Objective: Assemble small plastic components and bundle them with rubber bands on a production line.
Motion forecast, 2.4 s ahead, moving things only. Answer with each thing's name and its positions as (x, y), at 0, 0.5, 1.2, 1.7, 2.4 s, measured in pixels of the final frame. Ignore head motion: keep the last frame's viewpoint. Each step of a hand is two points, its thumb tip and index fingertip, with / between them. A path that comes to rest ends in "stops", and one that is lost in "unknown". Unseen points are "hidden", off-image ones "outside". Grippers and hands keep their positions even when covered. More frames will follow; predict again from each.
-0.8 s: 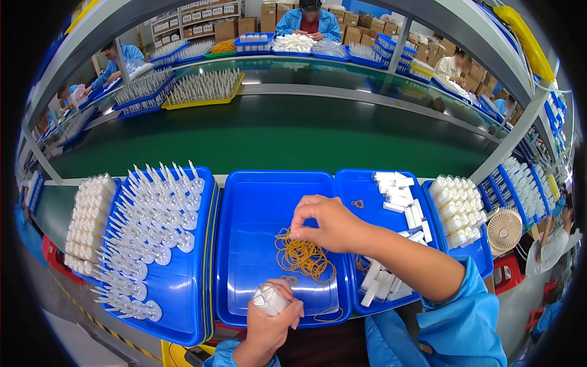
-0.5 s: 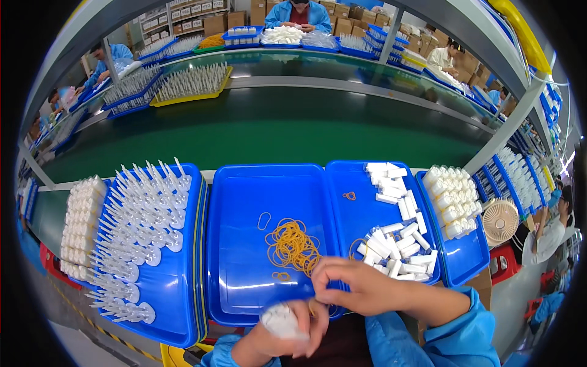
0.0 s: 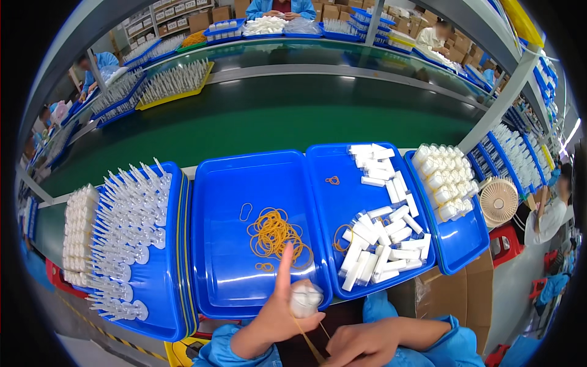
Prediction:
bundle of white plastic parts: (305, 299) (334, 310) (470, 202) stops
small bunch of white rectangular plastic pieces: hidden hidden hidden (391, 233) (378, 246)
bunch of white plastic pins with clear bases: hidden hidden hidden (128, 247) (337, 289)
left hand: (319, 310)/(281, 247) (323, 319)/(314, 287) (152, 250)/(155, 237) (121, 252)/(116, 248) (333, 308)/(334, 304)
right hand: outside (327, 323)/(320, 302) (470, 199)/(477, 197) (398, 237)/(393, 229) (376, 246)/(372, 223)

